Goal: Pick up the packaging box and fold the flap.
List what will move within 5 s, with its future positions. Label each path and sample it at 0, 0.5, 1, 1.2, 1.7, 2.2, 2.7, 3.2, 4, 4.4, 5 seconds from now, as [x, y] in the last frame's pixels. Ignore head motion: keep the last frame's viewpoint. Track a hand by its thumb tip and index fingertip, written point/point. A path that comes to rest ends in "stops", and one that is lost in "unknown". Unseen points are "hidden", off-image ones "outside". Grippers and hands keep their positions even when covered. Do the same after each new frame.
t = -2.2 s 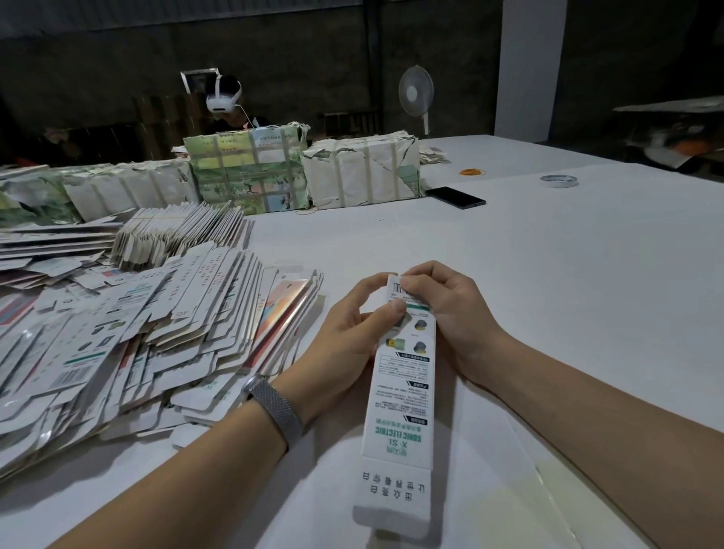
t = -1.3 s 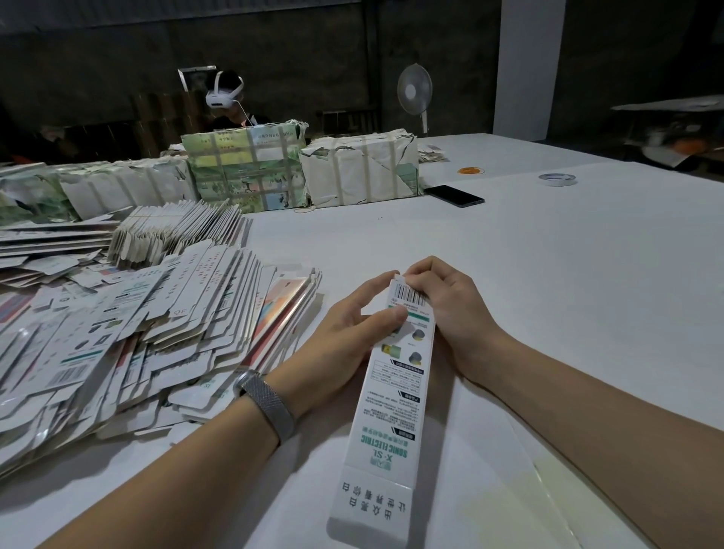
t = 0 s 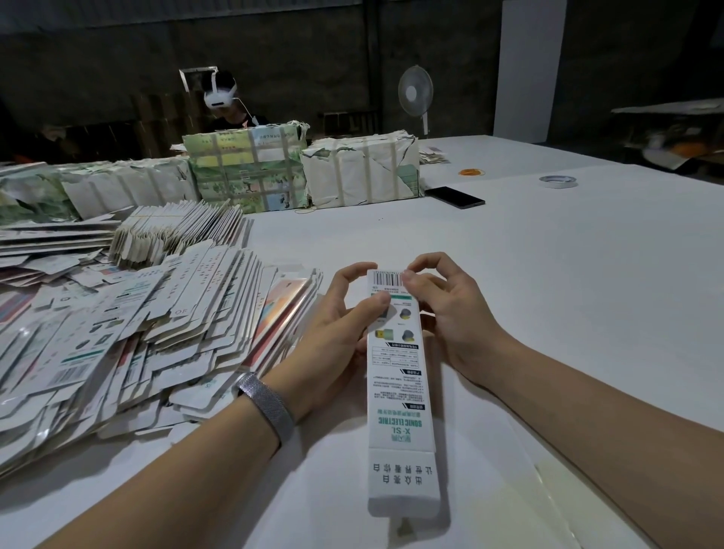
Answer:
white and pink toothbrush box: [399, 379] [417, 312] outside outside outside hidden hidden hidden hidden hidden hidden
white and pink toothbrush box: hidden hidden hidden hidden [293, 312] [293, 292] [348, 294] [350, 248] [342, 325] [349, 313] [359, 313]
left hand: [389, 298]/[382, 276] [398, 290]/[359, 273] [366, 285]/[376, 279] [363, 297]/[364, 291] [389, 317]/[404, 320] [312, 317]/[311, 285] [342, 287]/[353, 262] [337, 240]/[334, 208] [313, 259]/[378, 267] [336, 265]/[374, 266] [350, 287]/[351, 259]
right hand: [403, 272]/[409, 278] [384, 339]/[391, 280] outside outside [495, 281]/[488, 274] [372, 312]/[355, 311] [370, 284]/[372, 274] [364, 272]/[354, 274] [347, 281]/[349, 248] [347, 287]/[334, 250] [375, 274]/[372, 231]

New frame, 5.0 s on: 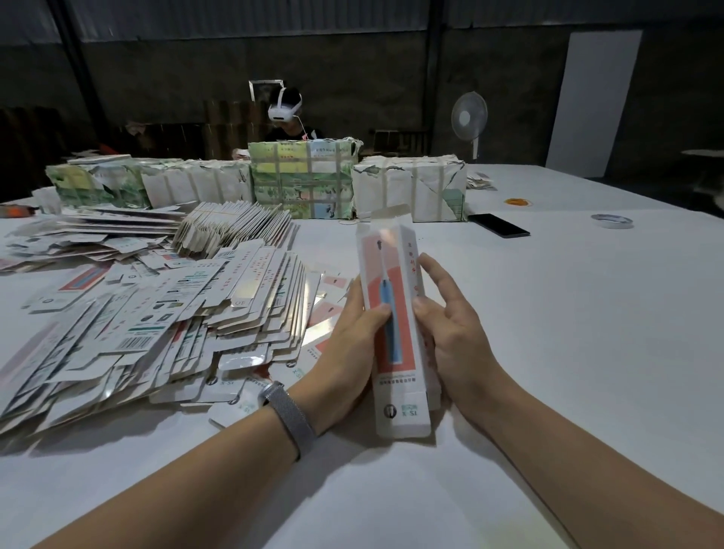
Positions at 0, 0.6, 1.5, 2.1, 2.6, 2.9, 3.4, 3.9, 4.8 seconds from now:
white and pink toothbrush box: [396, 326] [388, 323] [402, 321] [414, 336] [412, 335] [413, 336] [415, 338] [395, 343] [385, 366]
left hand: [388, 300]/[392, 274] [366, 265]/[358, 232] [388, 258]/[392, 219] [396, 259]/[406, 223] [394, 262]/[393, 236] [393, 261]/[408, 222] [402, 261]/[412, 226] [395, 258]/[405, 208] [410, 287]/[423, 240]
right hand: [413, 291]/[416, 250] [399, 290]/[404, 243] [426, 273]/[423, 211] [438, 260]/[439, 227] [434, 257]/[445, 224] [429, 262]/[462, 219] [444, 250]/[445, 241] [434, 248]/[441, 244] [443, 262]/[426, 265]

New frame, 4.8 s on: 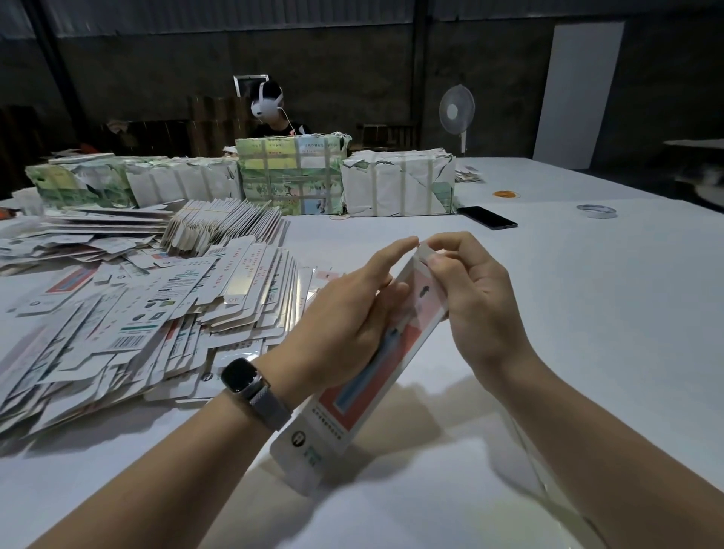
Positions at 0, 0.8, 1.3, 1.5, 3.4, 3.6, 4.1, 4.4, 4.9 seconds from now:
white and pink toothbrush box: [379, 357] [380, 359] [369, 347] [369, 344] outside outside hidden hidden hidden
white and pink toothbrush box: hidden hidden hidden hidden hidden [385, 319] [382, 324] [378, 316] [398, 263]
left hand: [401, 279]/[413, 232] [390, 272]/[412, 235] [367, 251]/[374, 229] [369, 255]/[380, 229] unknown
right hand: [433, 253]/[416, 256] [436, 255]/[405, 248] [408, 270]/[423, 243] [410, 267]/[421, 254] unknown

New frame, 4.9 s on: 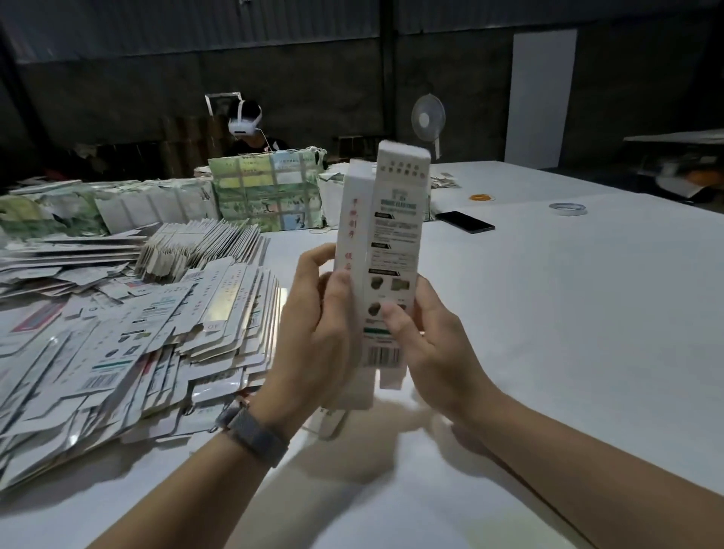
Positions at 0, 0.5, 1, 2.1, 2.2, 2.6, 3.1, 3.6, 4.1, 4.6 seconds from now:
white and pink toothbrush box: [379, 277] [371, 303] [409, 322] [394, 311] [393, 309] [402, 311] [407, 359] [433, 385] [435, 389] [428, 382]
left hand: [347, 271]/[356, 251] [345, 275]/[399, 276] [409, 324]/[385, 268] [386, 295]/[402, 284] [377, 289]/[396, 296] [383, 291]/[403, 278] [365, 288]/[362, 249] [396, 319]/[392, 297] [402, 325]/[395, 306] [389, 313]/[387, 293]
right hand: [385, 304]/[375, 276] [385, 307]/[392, 255] [427, 275]/[394, 277] [410, 273]/[397, 259] [406, 272]/[400, 259] [419, 255]/[421, 217] [402, 285]/[384, 269] [413, 305]/[400, 293] [415, 301]/[413, 294] [409, 289]/[402, 267]

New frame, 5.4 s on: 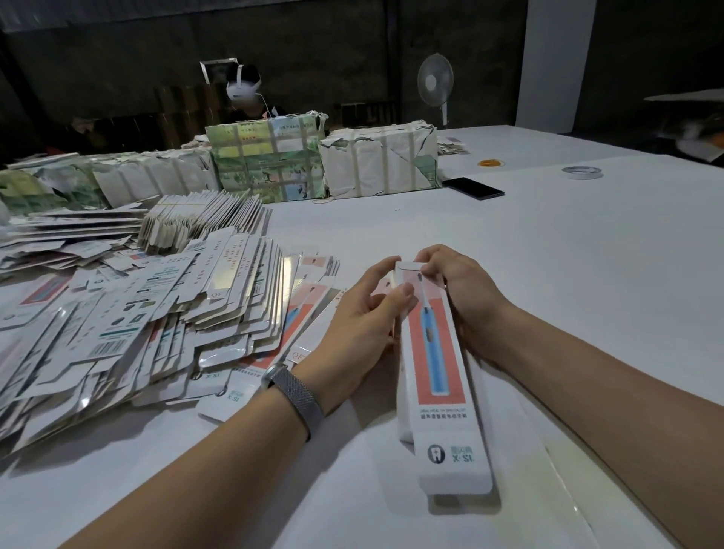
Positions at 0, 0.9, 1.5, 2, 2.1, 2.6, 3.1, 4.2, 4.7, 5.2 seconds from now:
white and pink toothbrush box: [436, 362] [374, 361] [375, 368] [371, 373] [373, 373] [394, 369] [404, 368] [414, 296] outside outside
left hand: [408, 282]/[407, 260] [388, 282]/[402, 265] [394, 284]/[396, 246] [392, 287]/[406, 263] [390, 286]/[404, 264] [387, 283]/[395, 262] [393, 285]/[397, 262] [379, 272]/[367, 252] [362, 273]/[382, 261] [362, 273]/[376, 274]
right hand: [426, 264]/[419, 274] [407, 268]/[408, 280] [419, 266]/[411, 276] [417, 269]/[413, 278] [418, 264]/[410, 276] [406, 262]/[416, 261] [410, 262]/[418, 267] [407, 326]/[410, 270] outside outside

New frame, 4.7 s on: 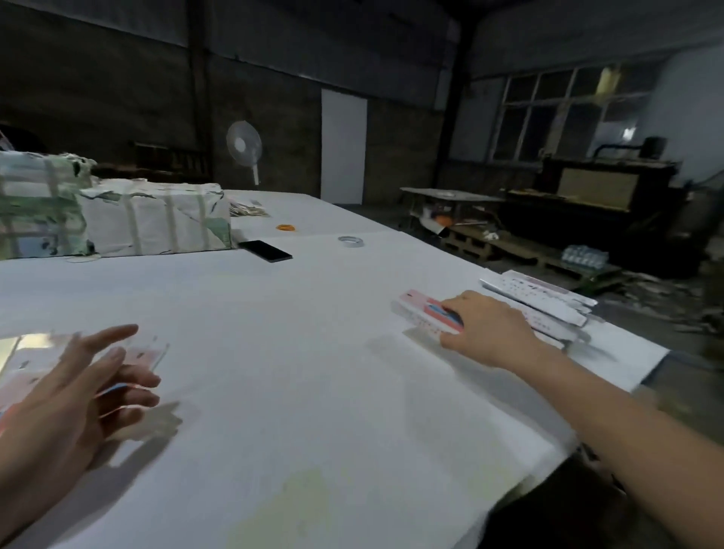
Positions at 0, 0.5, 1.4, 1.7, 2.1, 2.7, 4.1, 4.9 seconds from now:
white and pink toothbrush box: [447, 318] [510, 322] hidden hidden hidden hidden hidden hidden
white and pink toothbrush box: [107, 374] [107, 374] [83, 397] [105, 391] [116, 373] [117, 381] [95, 387] [98, 393]
left hand: [109, 351]/[137, 335] [105, 352]/[132, 348] [136, 398]/[105, 381] [136, 398]/[117, 408] [123, 382]/[141, 350] [106, 363]/[99, 330] [131, 347]/[107, 315] [113, 343]/[138, 336]
right hand: [437, 334]/[438, 309] [473, 311]/[473, 292] [184, 355]/[166, 362] [186, 350]/[169, 358] [179, 344]/[168, 340] [158, 343]/[165, 303] [152, 332]/[127, 312] [138, 345]/[149, 310]

